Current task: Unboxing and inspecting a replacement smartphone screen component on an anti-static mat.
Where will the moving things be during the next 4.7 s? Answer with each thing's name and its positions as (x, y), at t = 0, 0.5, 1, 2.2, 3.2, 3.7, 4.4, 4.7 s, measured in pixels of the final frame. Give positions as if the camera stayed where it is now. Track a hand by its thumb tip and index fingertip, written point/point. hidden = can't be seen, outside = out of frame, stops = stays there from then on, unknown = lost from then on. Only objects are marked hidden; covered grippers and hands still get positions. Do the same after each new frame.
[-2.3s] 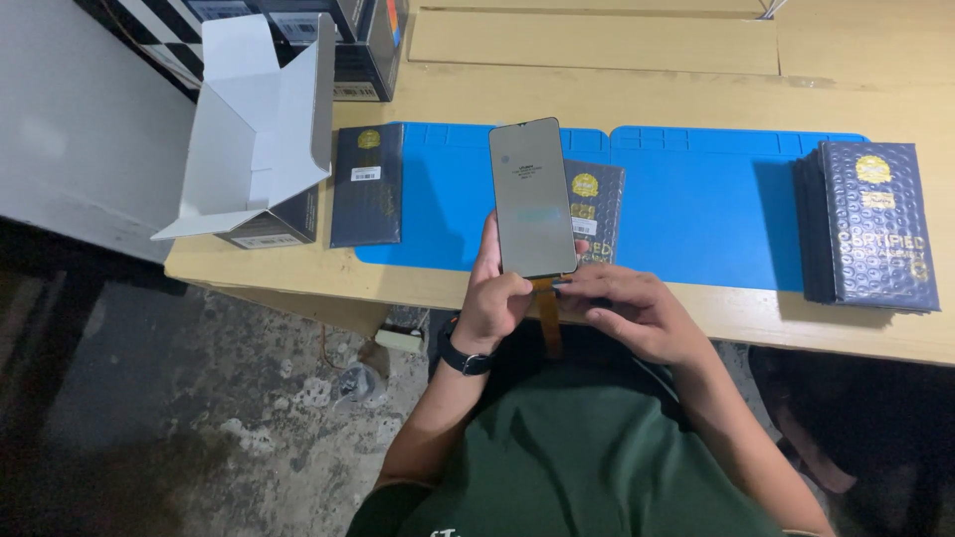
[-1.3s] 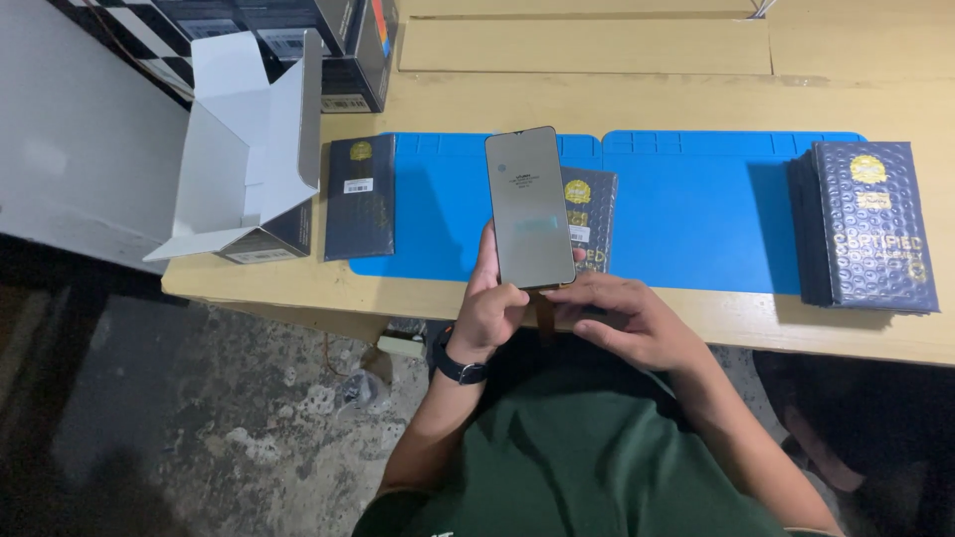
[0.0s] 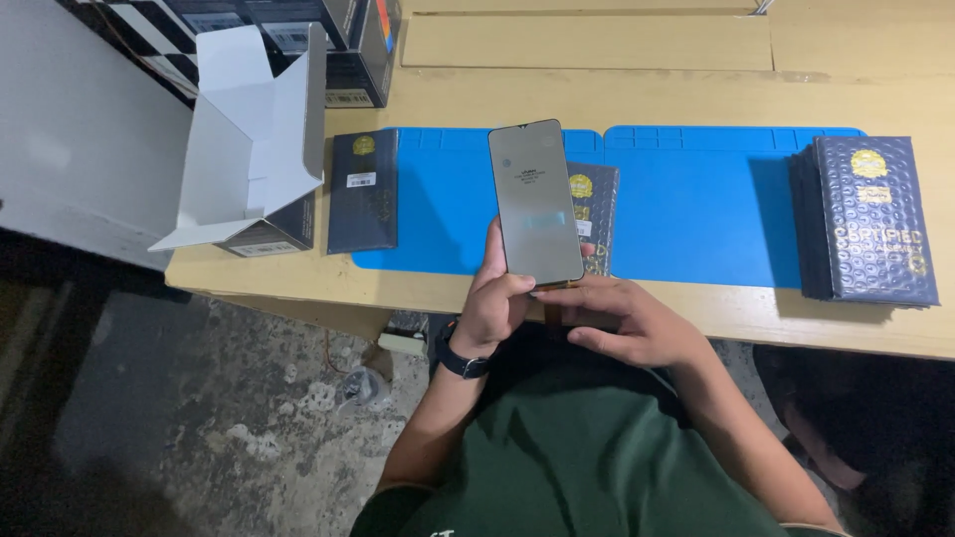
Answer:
smartphone screen with orange flex cable: (536, 203) (534, 202) (532, 200) (481, 194) (565, 216) (569, 214) stops
left hand: (534, 283)/(520, 196) (530, 272)/(519, 196) (536, 273)/(520, 193) (508, 253)/(469, 189) (567, 302)/(553, 209) (561, 296)/(551, 215) stops
right hand: (568, 331)/(537, 292) (564, 332)/(533, 295) (572, 342)/(536, 302) (613, 330)/(587, 330) (591, 318)/(591, 287) (588, 311)/(589, 288) (589, 317)/(584, 294) (597, 309)/(590, 284)

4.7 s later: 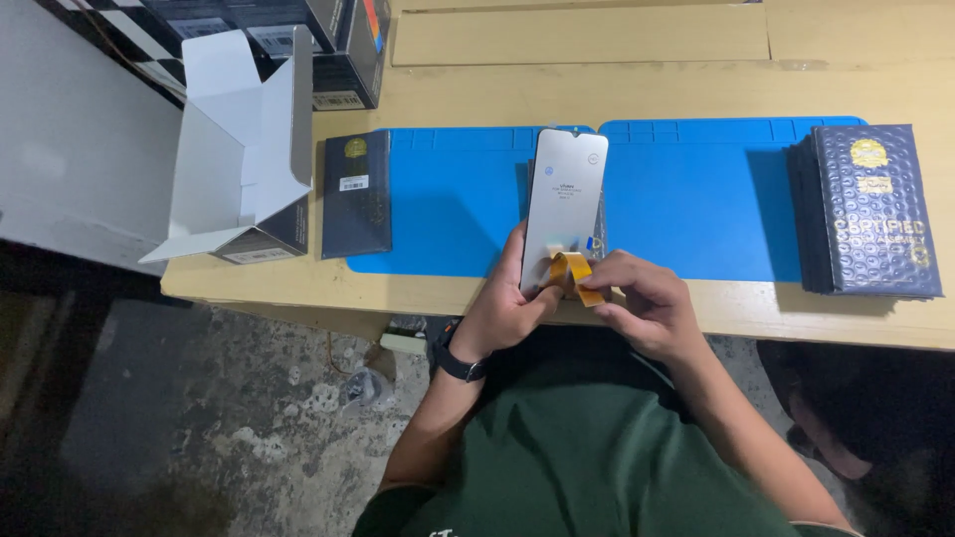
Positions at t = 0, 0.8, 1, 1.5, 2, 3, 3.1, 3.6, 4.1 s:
smartphone screen with orange flex cable: (564, 212) (560, 213) (561, 212) (532, 206) (533, 212) (555, 209) (562, 215) (562, 228) (548, 246)
left hand: (555, 288)/(548, 209) (553, 291)/(545, 210) (557, 290)/(545, 210) (545, 265)/(515, 202) (561, 277)/(518, 211) (572, 275)/(542, 192) (576, 284)/(545, 192) (567, 300)/(549, 212) (565, 294)/(533, 203)
right hand: (590, 306)/(583, 281) (576, 287)/(613, 200) (577, 285)/(614, 200) (565, 303)/(579, 221) (561, 298)/(581, 219) (554, 312)/(589, 215) (559, 307)/(596, 219) (564, 322)/(573, 260) (572, 343)/(560, 321)

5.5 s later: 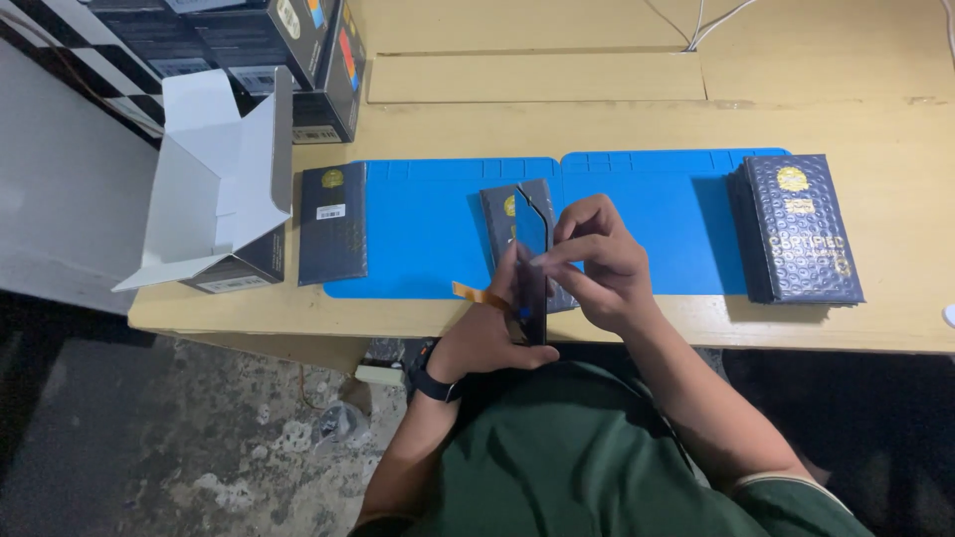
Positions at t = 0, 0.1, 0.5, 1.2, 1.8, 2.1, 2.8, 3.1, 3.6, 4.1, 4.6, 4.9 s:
smartphone screen with orange flex cable: (531, 267) (533, 268) (529, 268) (531, 271) (521, 252) (561, 240) (597, 235) (599, 234) (604, 235) (599, 241) (569, 275) (559, 293)
left hand: (552, 365)/(509, 240) (558, 365)/(515, 238) (560, 367)/(516, 239) (564, 363)/(522, 238) (576, 343)/(515, 225) (572, 314)/(501, 211) (586, 331)/(582, 236) (584, 324)/(585, 240) (582, 317)/(592, 259) (564, 325)/(591, 311) (550, 311)/(569, 301) (542, 311)/(542, 278)
right hand: (548, 264)/(538, 263) (551, 252)/(541, 251) (549, 232)/(534, 226) (552, 241)/(526, 207) (523, 288)/(539, 222) (536, 304)/(579, 204) (589, 263)/(591, 227) (593, 261)/(595, 239) (595, 263)/(600, 242) (589, 275)/(588, 239) (568, 308)/(558, 247) (566, 327)/(545, 266)

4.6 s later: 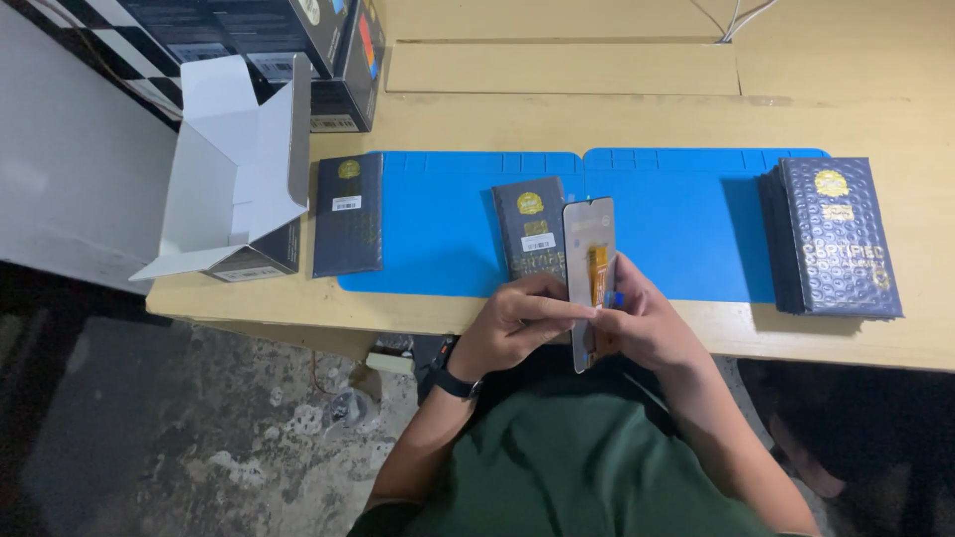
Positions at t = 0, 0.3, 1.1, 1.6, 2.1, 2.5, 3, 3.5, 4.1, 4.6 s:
smartphone screen with orange flex cable: (591, 282) (579, 300) (563, 318) (586, 289) (624, 250) (635, 263) (621, 277) (598, 267) (582, 245) (519, 224)
left hand: (572, 321)/(592, 312) (562, 319)/(564, 286) (507, 290)/(511, 272) (568, 333)/(579, 316) (576, 328)/(583, 317) (557, 306)/(578, 309) (585, 327)/(592, 285) (555, 296)/(572, 265) (562, 314)/(555, 248) (531, 303)/(510, 236)
right hand: (588, 316)/(581, 252) (586, 334)/(566, 270) (577, 353)/(541, 298) (588, 323)/(577, 255) (611, 280)/(623, 231) (624, 275)/(628, 241) (597, 300)/(600, 274) (589, 299)/(594, 262) (600, 281)/(606, 278) (601, 281)/(604, 278)

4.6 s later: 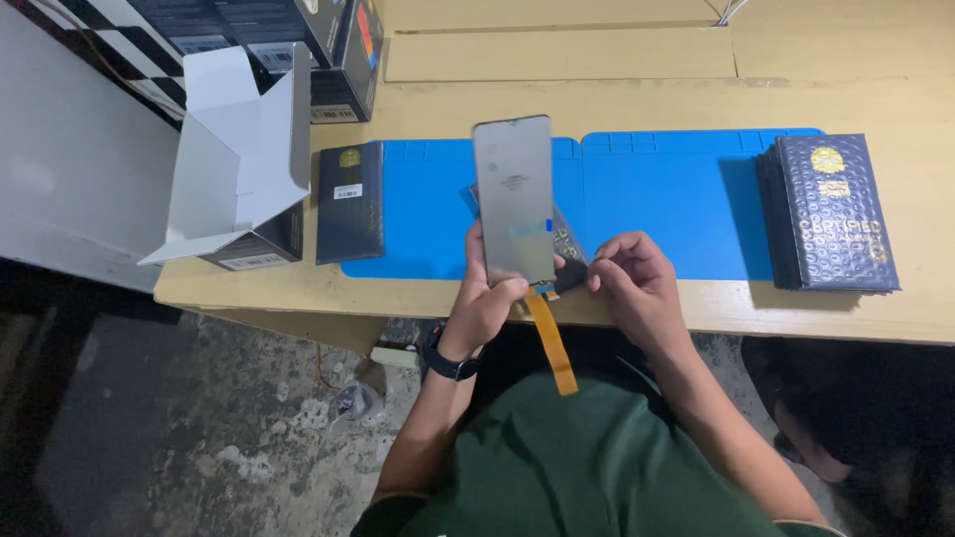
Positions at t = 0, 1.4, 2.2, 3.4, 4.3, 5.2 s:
smartphone screen with orange flex cable: (515, 203) (454, 193) (458, 194) (464, 193) stops
dark bubble pouch with barcode label: (558, 248) (528, 230) stops
left hand: (528, 281)/(506, 215) (493, 262)/(441, 199) (494, 261)/(445, 199) (498, 262)/(449, 197) stops
right hand: (598, 259)/(601, 256) (539, 220)/(546, 212) (540, 212)/(543, 209) (537, 217)/(543, 210) (545, 208)/(546, 205) (546, 203)/(544, 207)

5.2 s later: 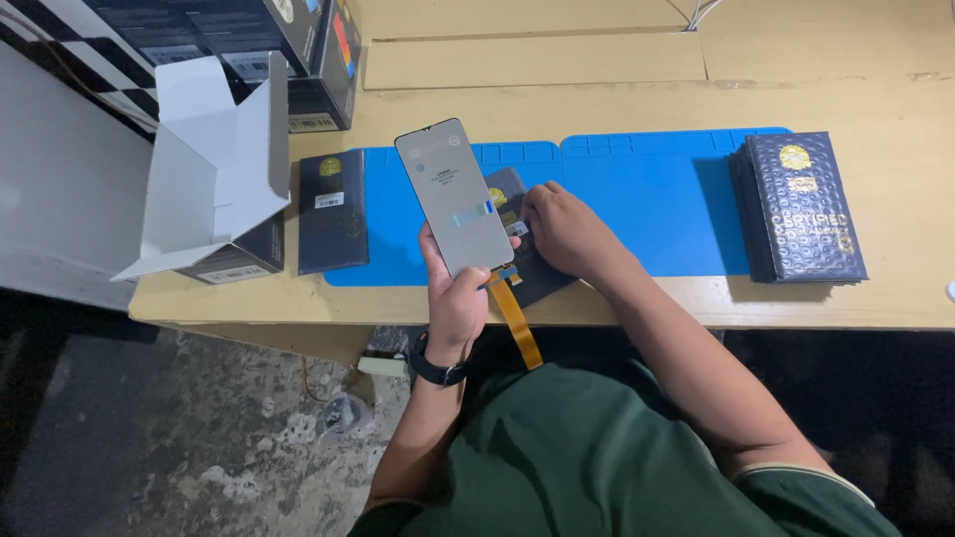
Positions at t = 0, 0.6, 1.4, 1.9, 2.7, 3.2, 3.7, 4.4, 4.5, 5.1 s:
right hand: (531, 207)/(530, 211) (529, 208)/(528, 213) (522, 217)/(526, 214) (525, 214)/(530, 217) (523, 229)/(522, 215) (522, 233)/(520, 220) (520, 230)/(520, 219) (513, 230)/(517, 213) (515, 232)/(519, 220) (515, 234)/(516, 228)

